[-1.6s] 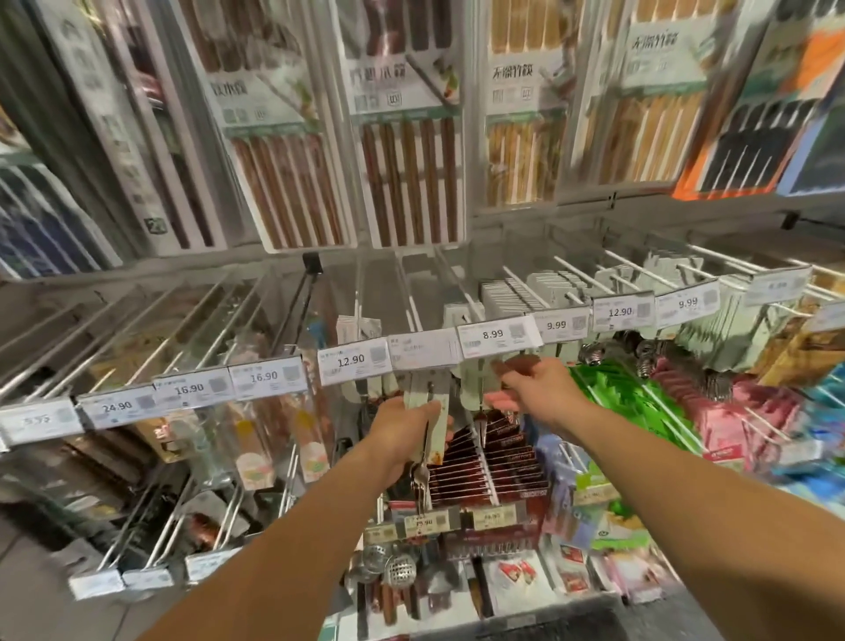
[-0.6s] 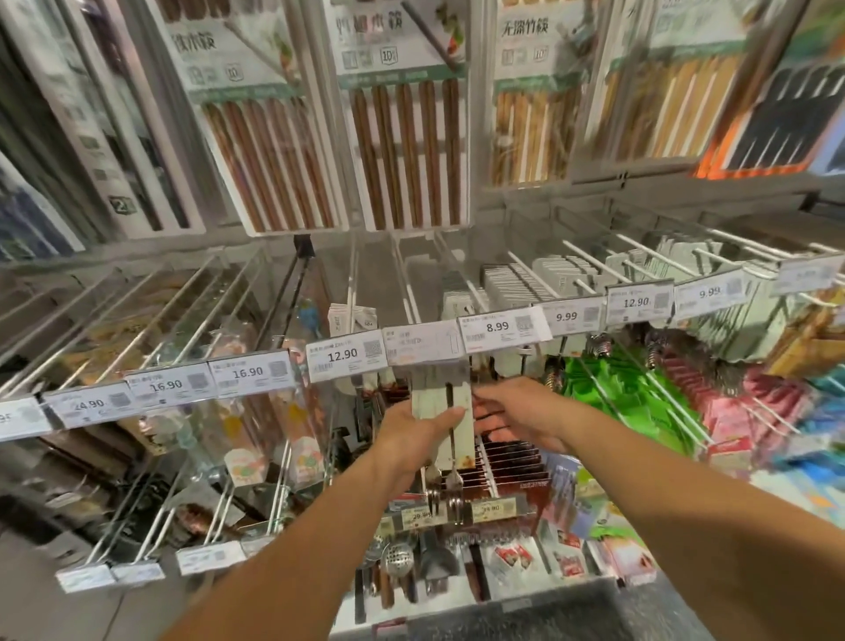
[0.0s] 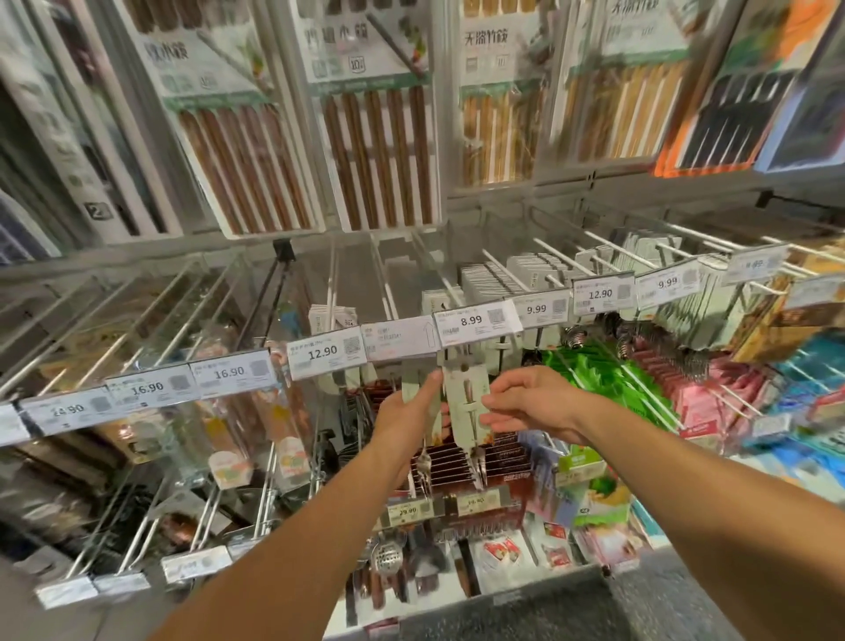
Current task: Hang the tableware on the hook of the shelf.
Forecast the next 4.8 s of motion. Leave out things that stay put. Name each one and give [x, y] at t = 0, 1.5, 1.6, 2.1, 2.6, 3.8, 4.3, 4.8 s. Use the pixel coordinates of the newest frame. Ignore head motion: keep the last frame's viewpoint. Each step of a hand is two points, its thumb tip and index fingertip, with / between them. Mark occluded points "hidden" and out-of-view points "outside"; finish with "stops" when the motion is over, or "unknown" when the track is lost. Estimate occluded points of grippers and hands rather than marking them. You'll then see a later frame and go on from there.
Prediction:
fork on pale card: [420, 397] [459, 391] [460, 385] [454, 377] [456, 371] [432, 380] [447, 355] [447, 355]
left hand: [447, 367]/[446, 388] [472, 396]/[469, 388] [464, 390]/[456, 386] [443, 369]/[451, 401] [449, 371]/[450, 406] [418, 406]/[425, 393] [490, 446]/[496, 438] [790, 587]/[776, 572]
right hand: [485, 405]/[484, 399] [474, 394]/[476, 384] [474, 383]/[477, 376] [474, 367]/[470, 353] [479, 369]/[474, 357] [458, 355]/[459, 362] [519, 416]/[510, 427] outside

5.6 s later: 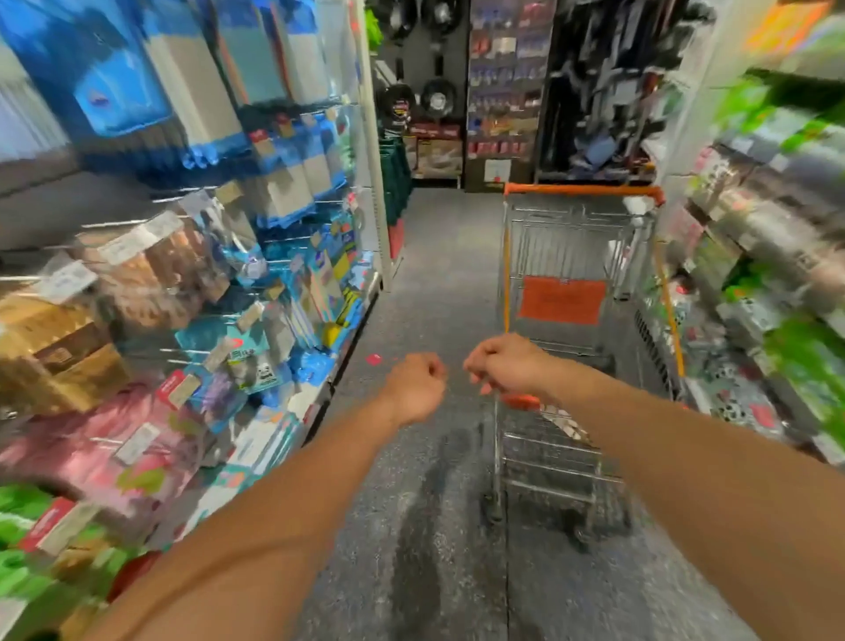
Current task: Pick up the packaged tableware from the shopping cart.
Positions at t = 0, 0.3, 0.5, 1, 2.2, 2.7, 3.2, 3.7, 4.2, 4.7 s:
round soup spoon on card: hidden hidden hidden [594, 359] [562, 416] [562, 405] [570, 348] [564, 277] [516, 243] [427, 264]
round soup spoon on card: hidden hidden hidden hidden hidden hidden hidden hidden [502, 248] [410, 265]
left hand: [440, 375]/[447, 384] [514, 345]/[519, 356] [548, 342]/[557, 345] [570, 344]/[575, 349] [547, 418]/[553, 429] [547, 406]/[551, 412] [564, 324]/[578, 338] [553, 259]/[567, 274] [490, 216]/[509, 231] [427, 239]/[426, 249]
right hand: [475, 364]/[471, 371] [559, 336]/[556, 349] [590, 336]/[588, 347] [614, 347]/[613, 352] [570, 424]/[575, 406] [569, 415]/[574, 401] [558, 343]/[562, 344] [569, 271]/[569, 275] [525, 237]/[521, 239] [433, 251]/[433, 255]

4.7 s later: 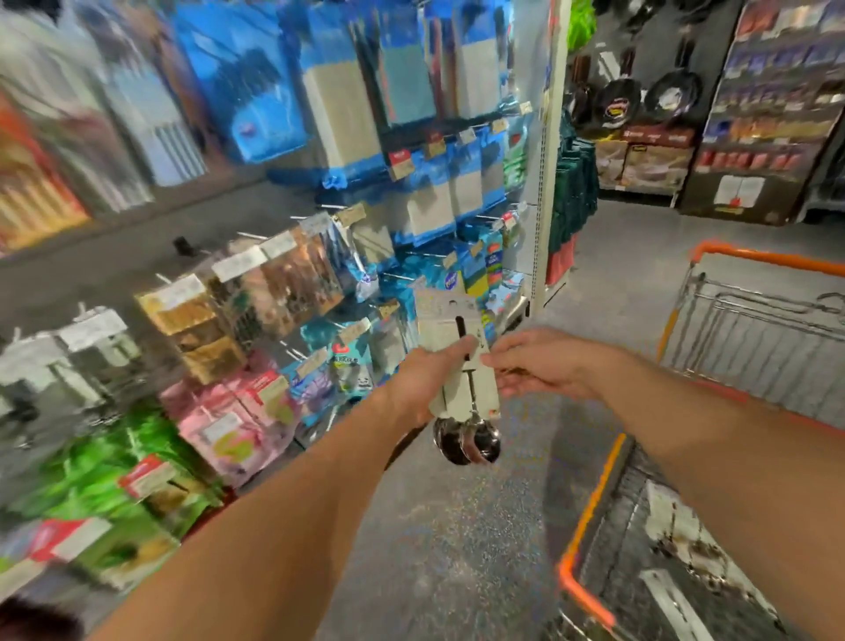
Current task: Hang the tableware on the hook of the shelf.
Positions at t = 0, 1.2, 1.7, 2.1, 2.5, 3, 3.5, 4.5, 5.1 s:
round soup spoon on card: [469, 374] outside outside outside outside outside outside outside hidden
round soup spoon on card: [442, 370] outside outside outside outside outside outside outside outside
left hand: [475, 343]/[477, 351] outside outside outside outside outside outside outside outside
right hand: [478, 362]/[480, 364] outside outside outside outside outside outside outside outside

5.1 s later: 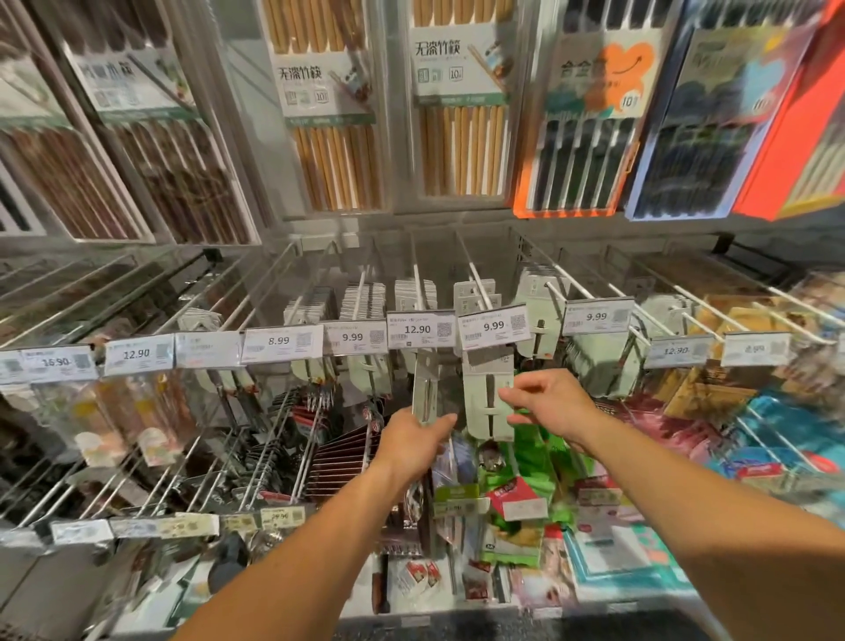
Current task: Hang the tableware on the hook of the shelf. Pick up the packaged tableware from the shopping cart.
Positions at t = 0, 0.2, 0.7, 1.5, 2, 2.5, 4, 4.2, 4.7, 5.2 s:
round soup spoon on card: [488, 394] [483, 382] [477, 371] [486, 359] hidden hidden hidden hidden hidden hidden
round soup spoon on card: [425, 403] [430, 402] [431, 410] [442, 415] [483, 396] [486, 382] [479, 346] [479, 346] hidden hidden
left hand: [454, 413]/[449, 425] [456, 416]/[451, 435] [448, 394]/[453, 409] [453, 413]/[455, 415] [498, 399]/[497, 399] [480, 366]/[477, 389] [623, 459]/[629, 484] [813, 525]/[778, 552] outside unknown
right hand: [499, 393]/[513, 407] [498, 366]/[493, 368] [493, 366]/[492, 363] [502, 346]/[506, 344] [493, 368]/[489, 354] [498, 344]/[490, 335] [660, 462]/[653, 475] outside unknown

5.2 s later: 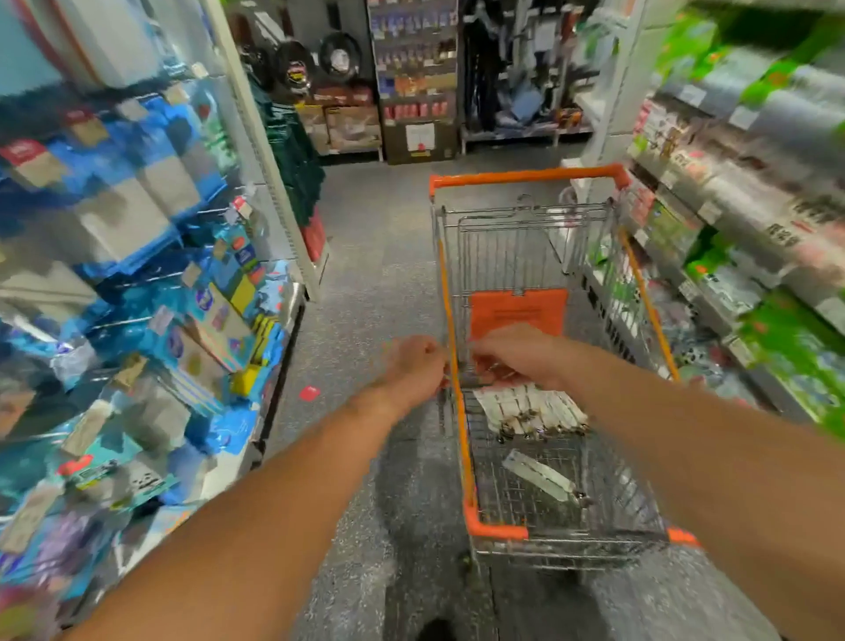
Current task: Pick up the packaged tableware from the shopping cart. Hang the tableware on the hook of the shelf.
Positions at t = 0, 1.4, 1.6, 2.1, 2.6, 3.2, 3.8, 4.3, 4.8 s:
small spoon on card: [520, 403] [520, 403] [520, 403] [523, 410] [531, 409] [533, 368] [532, 308] [476, 291] [369, 311]
small spoon on card: hidden hidden hidden hidden hidden hidden [524, 299] [470, 289] [362, 331]
bunch of carded small spoons: [492, 407] [492, 407] [495, 404] [500, 409] [503, 407] [514, 360] [500, 307] [443, 296] [328, 340]
left hand: [445, 351]/[453, 369] [504, 402]/[485, 405] [509, 398]/[490, 402] [515, 403]/[507, 408] [517, 407]/[508, 407] [532, 345]/[532, 358] [519, 290]/[522, 292] [455, 258]/[462, 271] [360, 300]/[348, 304]
right hand: [470, 349]/[475, 362] [519, 406]/[517, 389] [518, 404]/[519, 394] [517, 404]/[533, 392] [536, 402]/[547, 393] [531, 341]/[537, 356] [533, 294]/[526, 302] [479, 286]/[479, 289] [383, 298]/[391, 313]

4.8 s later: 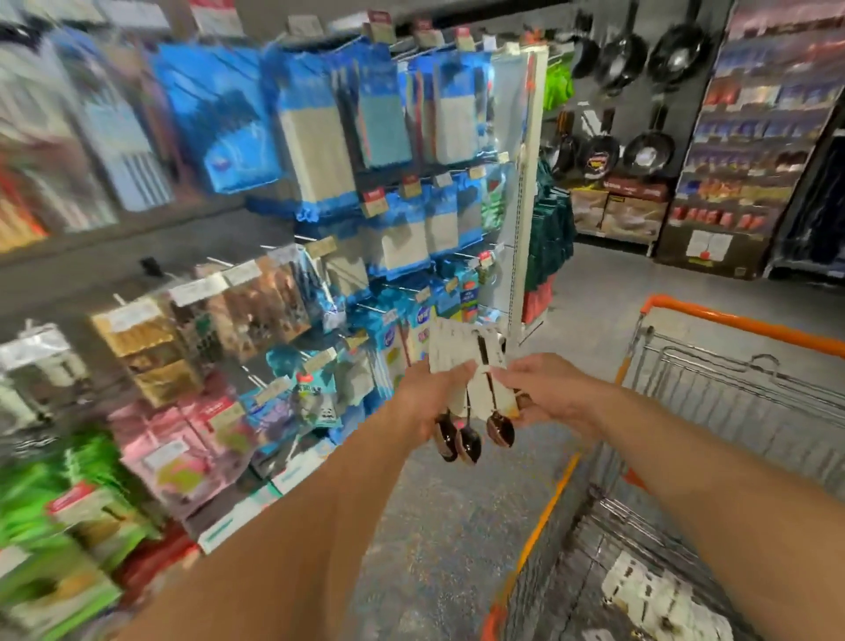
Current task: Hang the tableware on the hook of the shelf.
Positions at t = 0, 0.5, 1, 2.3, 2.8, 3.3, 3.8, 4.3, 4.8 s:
small spoon on card: [491, 381] [315, 444] outside [83, 393] [53, 377] [50, 374] [65, 379] hidden hidden
small spoon on card: [463, 390] [274, 455] outside [0, 423] [12, 410] [23, 410] [20, 414] [78, 406] [57, 381]
bunch of carded small spoons: [444, 383] [264, 457] outside outside outside [11, 417] [3, 423] [36, 416] [13, 411]
left hand: [471, 367]/[467, 365] [272, 432]/[288, 433] outside [5, 411]/[7, 426] [13, 400]/[18, 411] [22, 389]/[25, 398] [26, 394]/[30, 401] [26, 392]/[52, 399] [4, 386]/[26, 395]
right hand: [489, 374]/[491, 389] [308, 427]/[315, 426] outside [90, 384]/[95, 383] [73, 366]/[70, 363] [72, 361]/[59, 354] [78, 367]/[96, 358] [70, 384]/[61, 390] [61, 367]/[54, 361]

